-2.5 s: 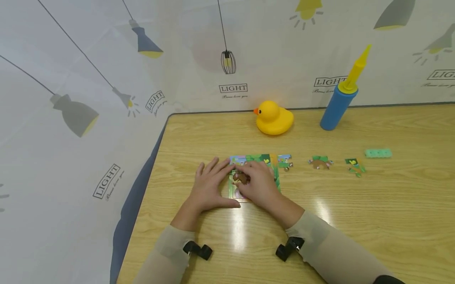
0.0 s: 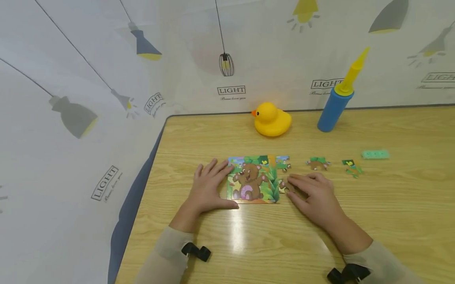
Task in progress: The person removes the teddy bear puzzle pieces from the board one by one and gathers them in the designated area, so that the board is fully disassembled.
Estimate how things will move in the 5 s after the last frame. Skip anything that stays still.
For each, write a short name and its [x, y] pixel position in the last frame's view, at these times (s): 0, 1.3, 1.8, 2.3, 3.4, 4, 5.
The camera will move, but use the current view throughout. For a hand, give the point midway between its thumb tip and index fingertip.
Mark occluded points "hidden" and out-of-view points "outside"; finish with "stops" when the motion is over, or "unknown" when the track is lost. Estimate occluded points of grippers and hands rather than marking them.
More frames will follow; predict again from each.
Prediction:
right hand: [285, 184] [266, 183] [251, 181] [246, 177] stops

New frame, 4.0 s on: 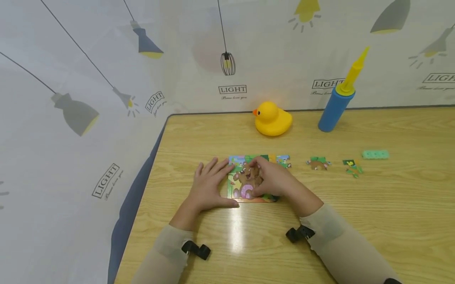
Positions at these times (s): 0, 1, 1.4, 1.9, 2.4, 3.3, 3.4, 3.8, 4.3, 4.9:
brown puzzle piece with bear's chest: [252, 177] [249, 177] [250, 180] [263, 183] [293, 183] [314, 188] [316, 187] [318, 186] [318, 185] hidden
right hand: [248, 178] [247, 176] [250, 177] [266, 181] [291, 183] [311, 184] [313, 184] [317, 182] [315, 179] [291, 178]

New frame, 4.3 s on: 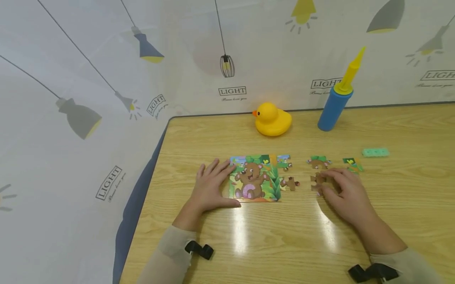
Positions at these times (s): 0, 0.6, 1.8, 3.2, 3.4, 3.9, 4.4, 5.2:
puzzle piece with bear's paw and green leaves: [269, 177] [269, 177] [269, 177] [266, 176] [266, 176] [265, 178] [265, 177] [284, 184]
right hand: [316, 178] [292, 177] [257, 169] [258, 175] [257, 176] [256, 179] [257, 173] [275, 182]

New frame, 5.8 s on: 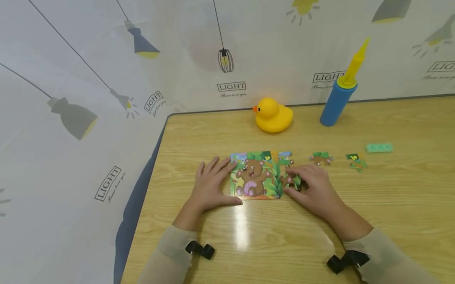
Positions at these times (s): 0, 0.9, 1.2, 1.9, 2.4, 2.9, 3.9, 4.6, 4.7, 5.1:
puzzle piece with bear's paw and green leaves: [293, 182] [297, 181] [313, 177] [348, 183] [356, 181] stops
right hand: [283, 179] [289, 176] [303, 174] [337, 181] [344, 179] [337, 176] [288, 186] [260, 188] [258, 188] [251, 191]

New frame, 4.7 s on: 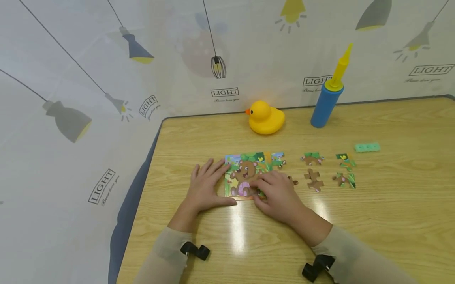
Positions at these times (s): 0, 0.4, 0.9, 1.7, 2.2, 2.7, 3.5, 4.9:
corner puzzle piece with bear's foot: [234, 191] [234, 191] [234, 191] [234, 190] [234, 190] [234, 189] [234, 189] [256, 190]
right hand: [252, 188] [245, 192] [239, 188] [235, 186] [235, 186] [236, 188] [233, 185] [258, 186]

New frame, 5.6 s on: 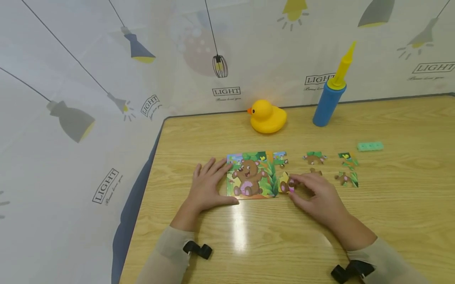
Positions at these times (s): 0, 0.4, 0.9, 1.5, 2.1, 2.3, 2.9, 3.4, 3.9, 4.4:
corner puzzle piece with bear's foot: [286, 185] [297, 185] [300, 191] [298, 204] [295, 207] [294, 207] hidden hidden hidden hidden
right hand: [287, 184] [300, 184] [302, 190] [300, 202] [297, 204] [293, 203] [263, 196] [251, 189] stops

